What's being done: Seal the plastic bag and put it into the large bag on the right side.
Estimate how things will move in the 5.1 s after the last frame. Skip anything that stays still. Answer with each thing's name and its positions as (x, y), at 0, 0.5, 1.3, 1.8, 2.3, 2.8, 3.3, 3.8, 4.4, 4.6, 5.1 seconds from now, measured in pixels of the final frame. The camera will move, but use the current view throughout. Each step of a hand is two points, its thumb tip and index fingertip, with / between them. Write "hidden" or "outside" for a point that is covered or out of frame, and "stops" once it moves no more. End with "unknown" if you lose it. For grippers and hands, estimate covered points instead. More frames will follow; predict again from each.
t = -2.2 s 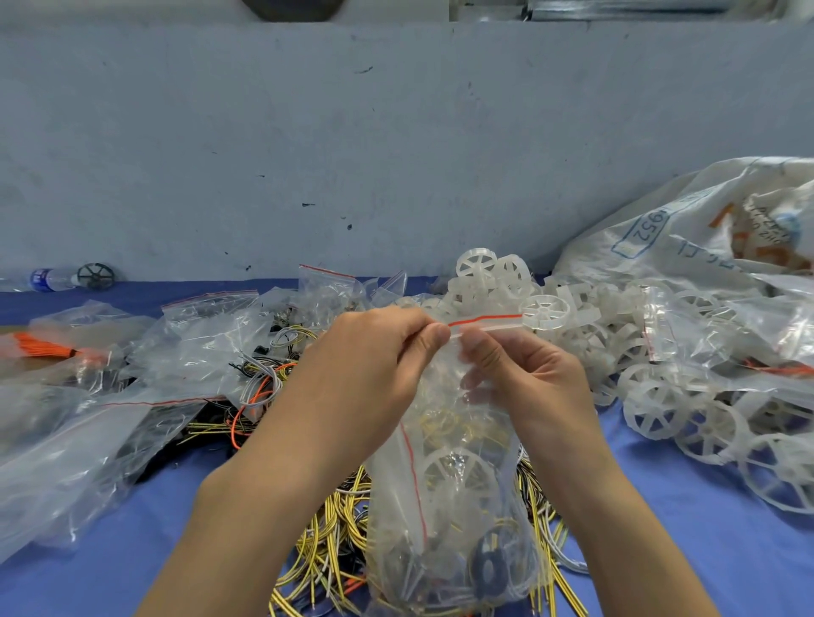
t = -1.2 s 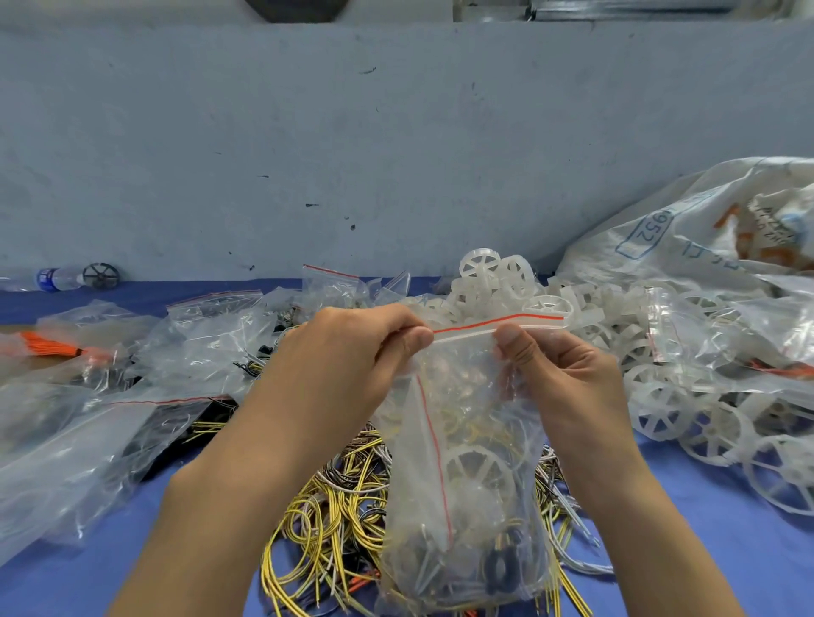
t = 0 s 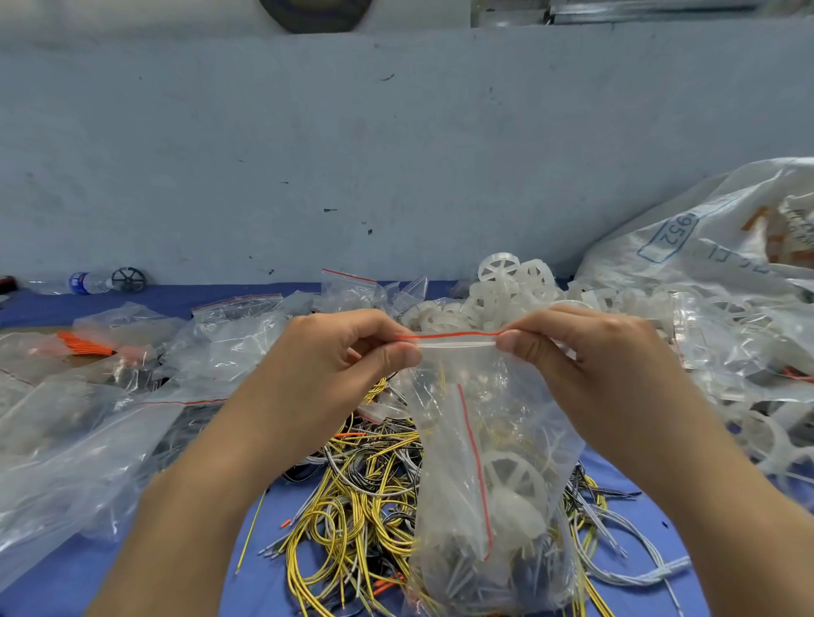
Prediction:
clear zip bag filled with parts: (491, 473) (489, 475) (491, 472) (501, 468) (550, 461) (538, 451) (518, 454) (663, 418) outside outside (695, 343)
left hand: (422, 355)/(427, 354) (436, 348)/(442, 349) (407, 347)/(413, 353) (418, 340)/(419, 326) (583, 336)/(572, 343) (549, 336)/(514, 347) (441, 347)/(410, 361) (564, 288)/(546, 301) outside outside outside
right hand: (508, 329)/(494, 340) (439, 346)/(443, 353) (540, 343)/(526, 345) (569, 335)/(561, 328) (605, 318)/(598, 317) (596, 322)/(579, 332) (592, 320)/(581, 332) (764, 290)/(755, 306) outside outside (777, 239)/(747, 234)

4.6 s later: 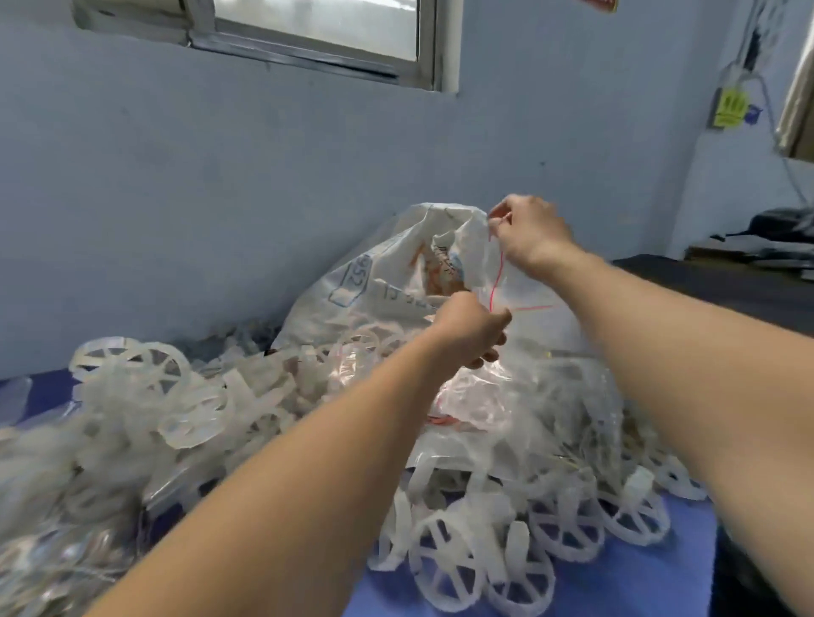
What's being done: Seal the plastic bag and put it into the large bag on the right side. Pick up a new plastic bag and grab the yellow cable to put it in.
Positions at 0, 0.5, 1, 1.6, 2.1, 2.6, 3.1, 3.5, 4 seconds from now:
clear zip bag filled with parts: (553, 333) outside stops
left hand: (503, 311)/(504, 325) (423, 367)/(431, 375) outside unknown
right hand: (495, 219)/(492, 215) (371, 295)/(355, 288) outside unknown

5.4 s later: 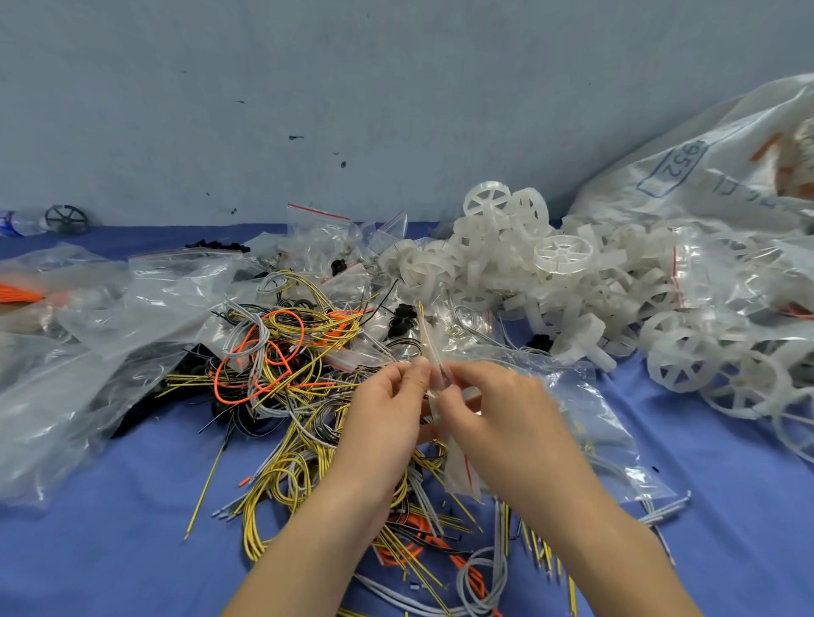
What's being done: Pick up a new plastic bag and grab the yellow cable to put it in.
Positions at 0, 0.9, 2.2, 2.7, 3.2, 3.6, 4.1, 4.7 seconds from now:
clear zip bag with red seal: (553, 426) (537, 413) (537, 398) (546, 404) (545, 407) (515, 472) stops
coiled yellow cable: hidden hidden (392, 369) (392, 369) (390, 358) (369, 308) (385, 302) (408, 309)
left hand: (428, 358)/(454, 378) (444, 381)/(440, 388) (361, 384)/(358, 393) (288, 354)/(285, 357) (360, 348)/(357, 350) (340, 290)/(345, 284) (375, 281)/(388, 252) (396, 330)/(419, 340)
right hand: (441, 382)/(428, 391) (503, 338)/(481, 304) (493, 388)/(465, 374) (502, 378)/(474, 353) (457, 381)/(447, 352) (405, 319)/(415, 266) (399, 291)/(381, 274) (424, 286)/(400, 276)

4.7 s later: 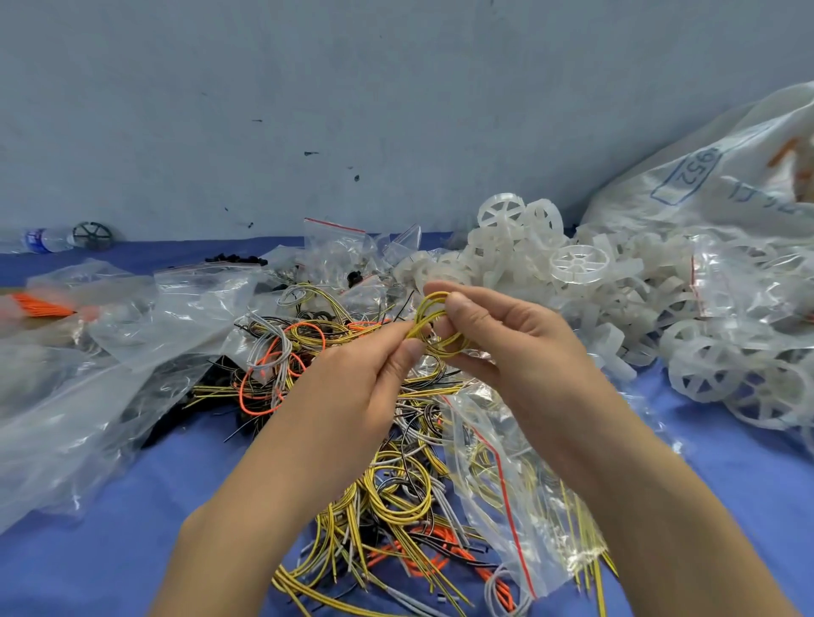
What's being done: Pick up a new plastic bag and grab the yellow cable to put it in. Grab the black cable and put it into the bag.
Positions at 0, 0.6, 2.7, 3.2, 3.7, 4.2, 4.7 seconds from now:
clear zip bag with red seal: (541, 483) (541, 483) (568, 469) (538, 449) (496, 420) stops
coiled yellow cable: (439, 324) (474, 329) hidden hidden hidden hidden hidden
left hand: (422, 343)/(443, 353) (398, 363)/(412, 342) (468, 394)/(485, 402) (439, 379)/(470, 385) (347, 396)/(348, 416) (356, 419)/(340, 412) (331, 386)/(337, 380)
right hand: (448, 300)/(424, 290) (489, 299)/(467, 284) (462, 391)/(460, 417) (464, 361)/(455, 374) (479, 337)/(468, 354) stops

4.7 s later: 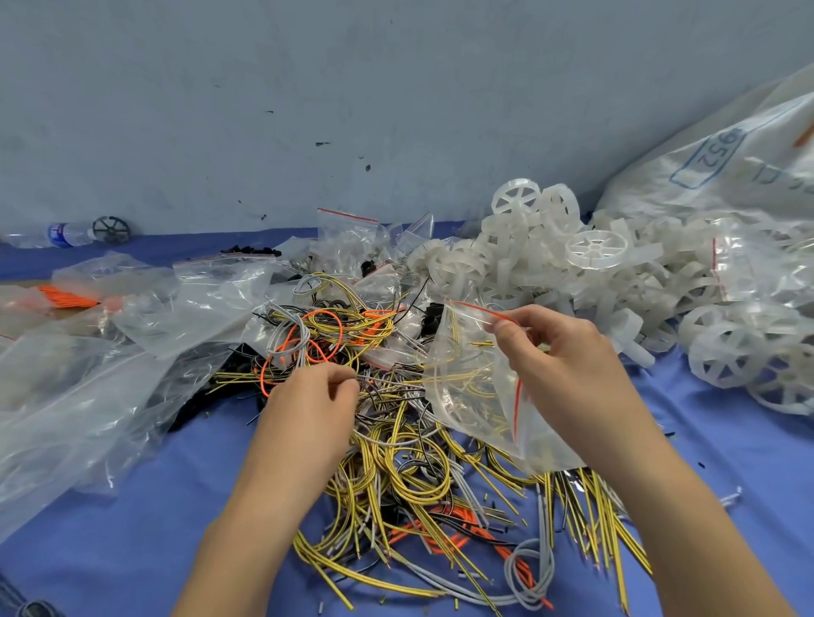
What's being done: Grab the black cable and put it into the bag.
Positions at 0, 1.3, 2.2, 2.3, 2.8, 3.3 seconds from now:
clear zip bag with red seal: (519, 394) (536, 424) stops
coiled black cable: (379, 388) (385, 303) (347, 341) (372, 335) (420, 317) (421, 327)
left hand: (350, 371)/(356, 365) (385, 328)/(404, 331) (299, 279)/(327, 278) (327, 303)/(351, 302) (407, 338)/(428, 340) (402, 365)/(405, 349)
right hand: (502, 320)/(486, 336) (401, 314)/(391, 340) (368, 349)/(363, 381) (391, 335)/(371, 353) (435, 305)/(418, 303) (435, 318)/(418, 332)

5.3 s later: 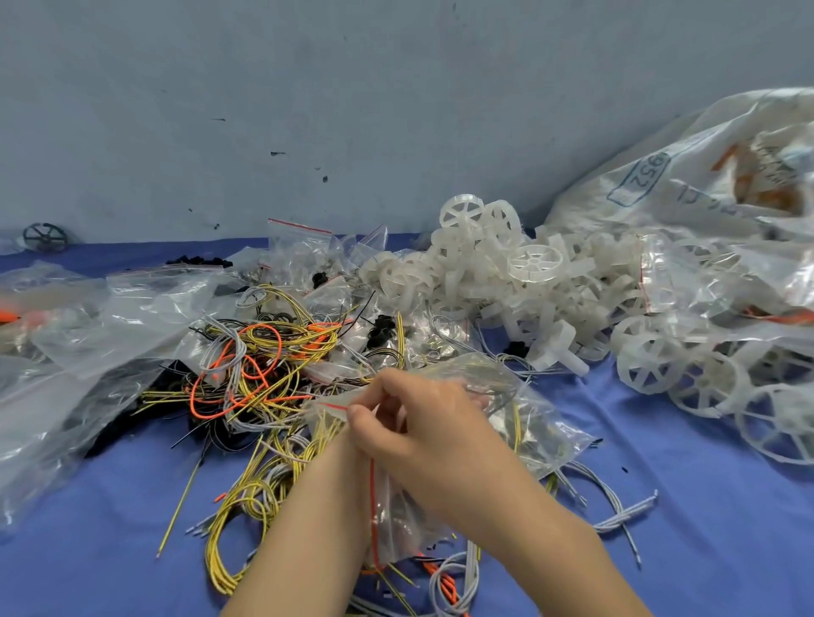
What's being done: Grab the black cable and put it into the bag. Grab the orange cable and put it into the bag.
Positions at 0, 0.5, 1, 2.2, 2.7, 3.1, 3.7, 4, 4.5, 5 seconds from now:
clear zip bag with red seal: (464, 445) (420, 422) (403, 400) (438, 434) (455, 435) (426, 444) stops
coiled orange cable: (355, 556) (355, 556) (355, 556) (390, 527) (302, 387) (318, 371) (355, 332) (342, 342) (364, 324) (336, 354)
knotted grey cable: (452, 583) (452, 583) (452, 583) (405, 574) (283, 405) (296, 391) (310, 395) (316, 397) (223, 431) (207, 437)
right hand: (348, 411)/(354, 425) (344, 364)/(348, 384) (389, 319)/(383, 340) (373, 362)/(367, 372) (358, 381)/(342, 375) (325, 369)/(320, 393) (364, 326)/(363, 324) (353, 337)/(350, 328) (379, 319)/(371, 312) (352, 351)/(335, 349)

